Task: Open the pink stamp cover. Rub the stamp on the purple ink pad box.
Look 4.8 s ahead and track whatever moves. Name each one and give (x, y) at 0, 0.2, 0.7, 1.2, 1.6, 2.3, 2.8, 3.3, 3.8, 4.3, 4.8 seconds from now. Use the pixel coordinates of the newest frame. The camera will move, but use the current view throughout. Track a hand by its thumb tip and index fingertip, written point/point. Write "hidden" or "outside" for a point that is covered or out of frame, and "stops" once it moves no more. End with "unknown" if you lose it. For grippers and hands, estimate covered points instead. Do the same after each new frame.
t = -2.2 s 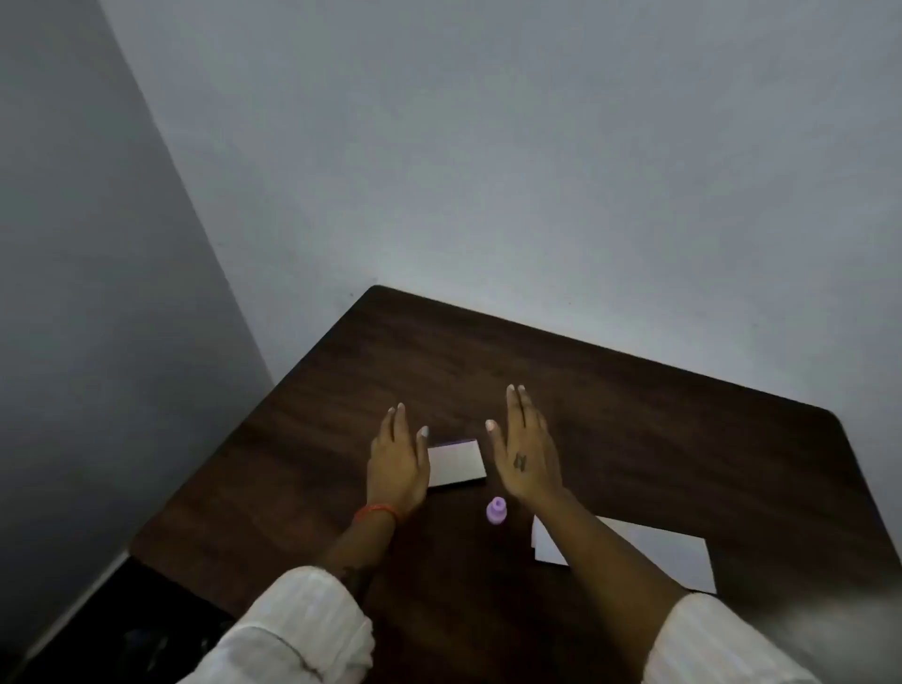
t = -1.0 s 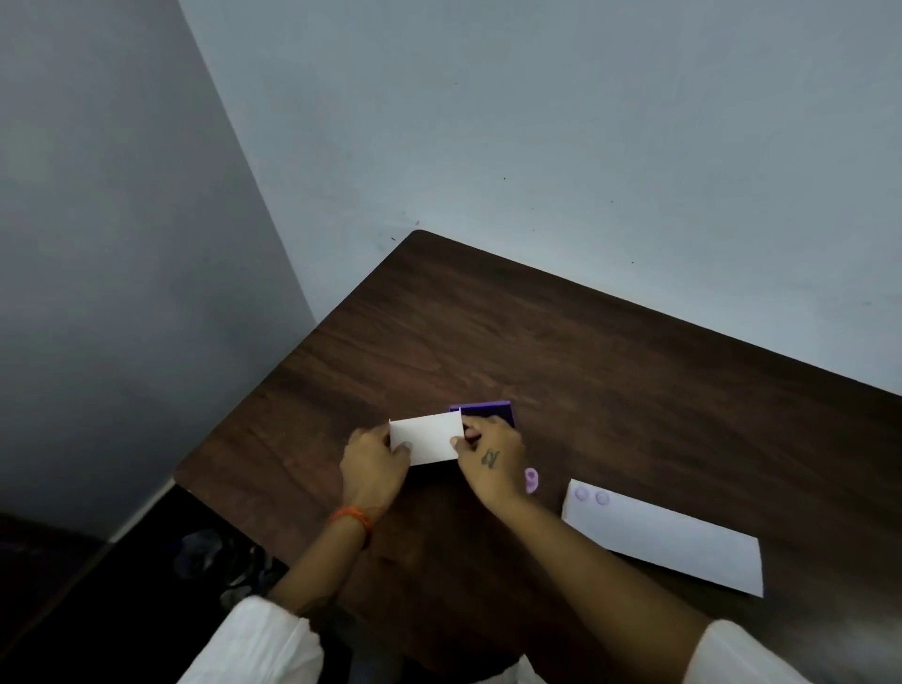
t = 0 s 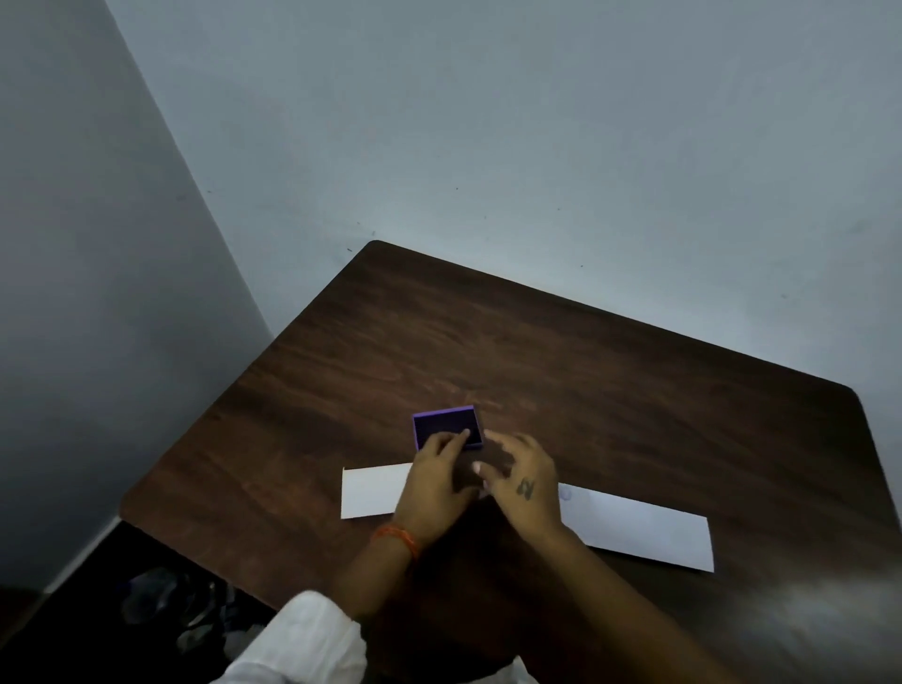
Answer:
pink stamp: (495, 479) (495, 478) (501, 467) (503, 463) (507, 465) (528, 447) (483, 426) (432, 432) (432, 429) (443, 424) (446, 417)
left hand: (477, 486)/(465, 425) (496, 496)/(489, 465) (499, 480)/(498, 464) (497, 476)/(498, 454) (503, 479)/(504, 458) (491, 495)/(494, 470) (423, 454)/(401, 401) (432, 451)/(415, 402) stops
right hand: (475, 465)/(483, 429) (485, 473)/(486, 461) (500, 466)/(500, 454) (503, 460)/(499, 450) (506, 460)/(501, 455) (535, 457)/(524, 440) (490, 430)/(482, 413) (439, 435)/(422, 413) (435, 427)/(423, 409) (445, 420)/(438, 406) (451, 408)/(449, 417)

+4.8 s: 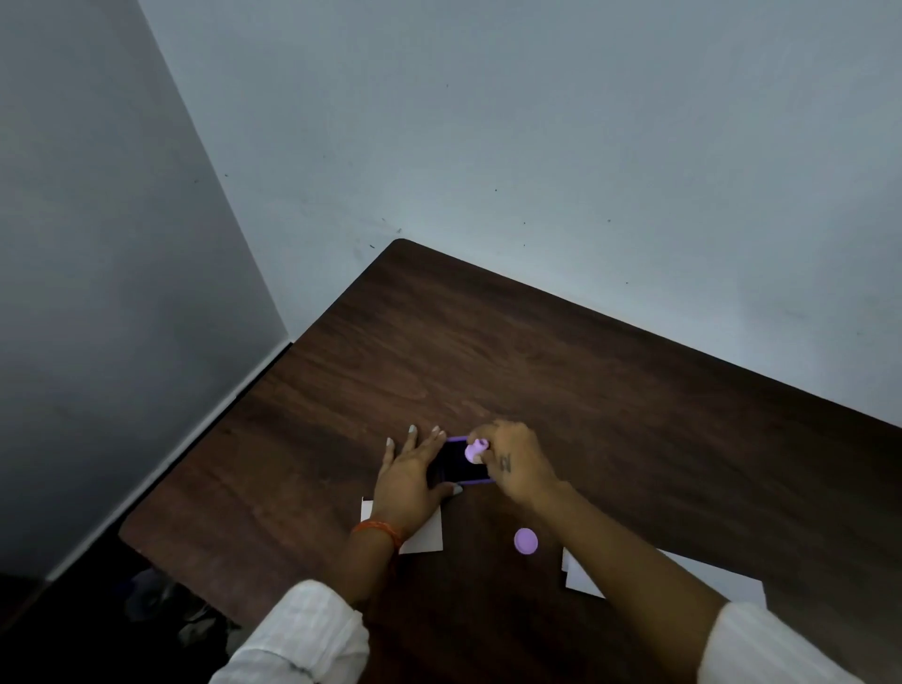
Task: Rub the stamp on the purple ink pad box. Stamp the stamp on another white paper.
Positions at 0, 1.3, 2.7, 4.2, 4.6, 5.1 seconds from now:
pink stamp: (476, 450) (491, 451) (502, 459) (621, 482) (701, 537) (678, 542)
left hand: (456, 479)/(441, 422) (458, 478)/(443, 421) (458, 478)/(444, 422) (469, 477)/(443, 418) (587, 543)/(586, 479) (604, 563)/(597, 496)
right hand: (483, 442)/(479, 450) (493, 442)/(487, 435) (506, 451)/(497, 436) (622, 497)/(611, 478) (703, 549)/(688, 527) (665, 543)/(672, 527)

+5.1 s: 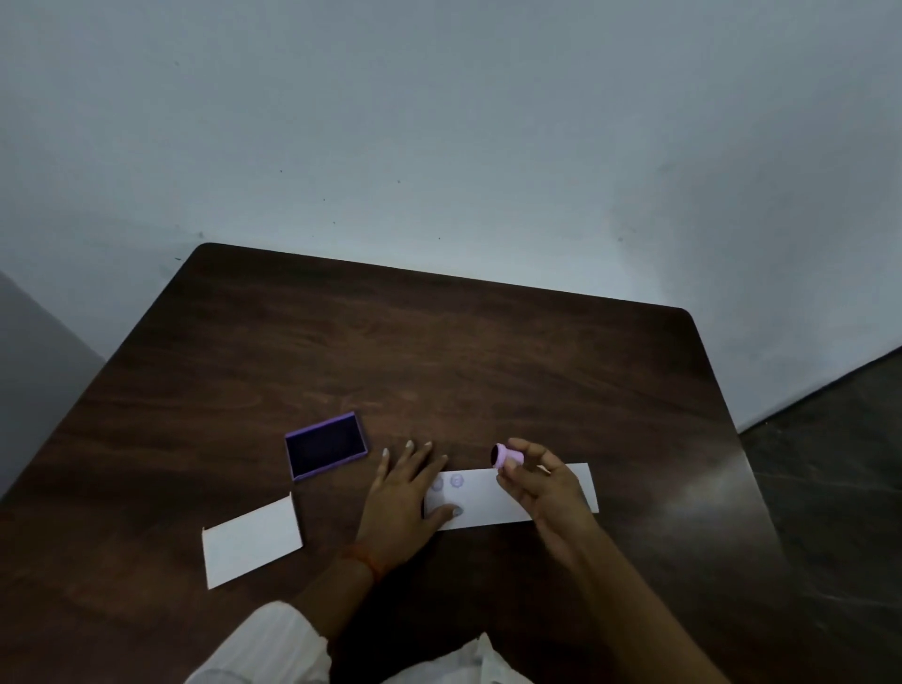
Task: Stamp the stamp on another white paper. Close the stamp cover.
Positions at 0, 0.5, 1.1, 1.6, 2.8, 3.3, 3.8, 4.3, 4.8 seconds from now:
pink stamp: (507, 457) (484, 468) (473, 478) (471, 479) (517, 500) (504, 500) (412, 484) stops
left hand: (458, 499)/(445, 442) (454, 497)/(447, 455) (455, 497)/(447, 455) (454, 496)/(448, 455) (406, 527)/(392, 471) (398, 509)/(392, 483) (406, 500)/(407, 470) (399, 512)/(395, 477) (406, 500)/(402, 484)
right hand: (497, 462)/(501, 446) (476, 465)/(474, 463) (471, 494)/(469, 463) (467, 493)/(464, 459) (519, 508)/(508, 496) (508, 508)/(495, 490) (394, 484)/(396, 473) (392, 497)/(394, 482) (411, 483)/(407, 473)

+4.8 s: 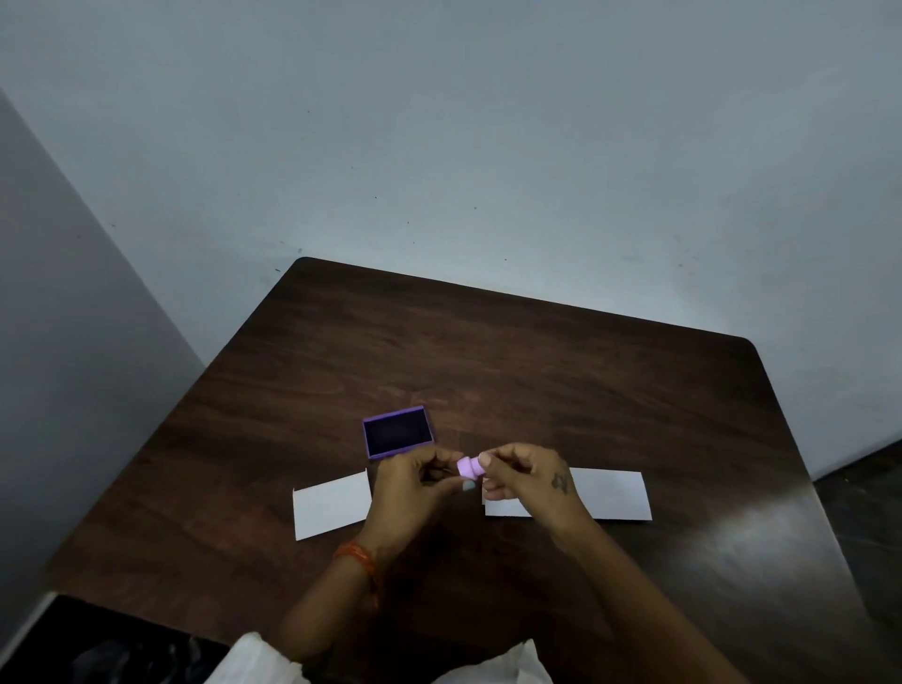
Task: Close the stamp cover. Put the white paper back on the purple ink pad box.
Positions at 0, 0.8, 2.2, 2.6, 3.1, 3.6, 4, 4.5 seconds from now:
small white paper cover: (333, 505) (333, 505) (336, 502) (375, 445) (400, 441) (400, 442) (399, 433) (396, 433)
pink stamp: (475, 465) (469, 458) (449, 470) stops
left hand: (474, 472)/(471, 459) (461, 475)/(455, 444) (318, 508)/(297, 491) (353, 452)/(331, 432) (382, 452)/(366, 431) (377, 448)/(364, 431) (375, 440)/(363, 435) (371, 429)/(353, 433)
right hand: (478, 460)/(475, 451) (453, 466)/(455, 451) (359, 503)/(364, 470) (399, 442)/(406, 420) (422, 437)/(430, 416) (424, 436)/(432, 418) (420, 428)/(429, 411) (420, 415)/(429, 412)

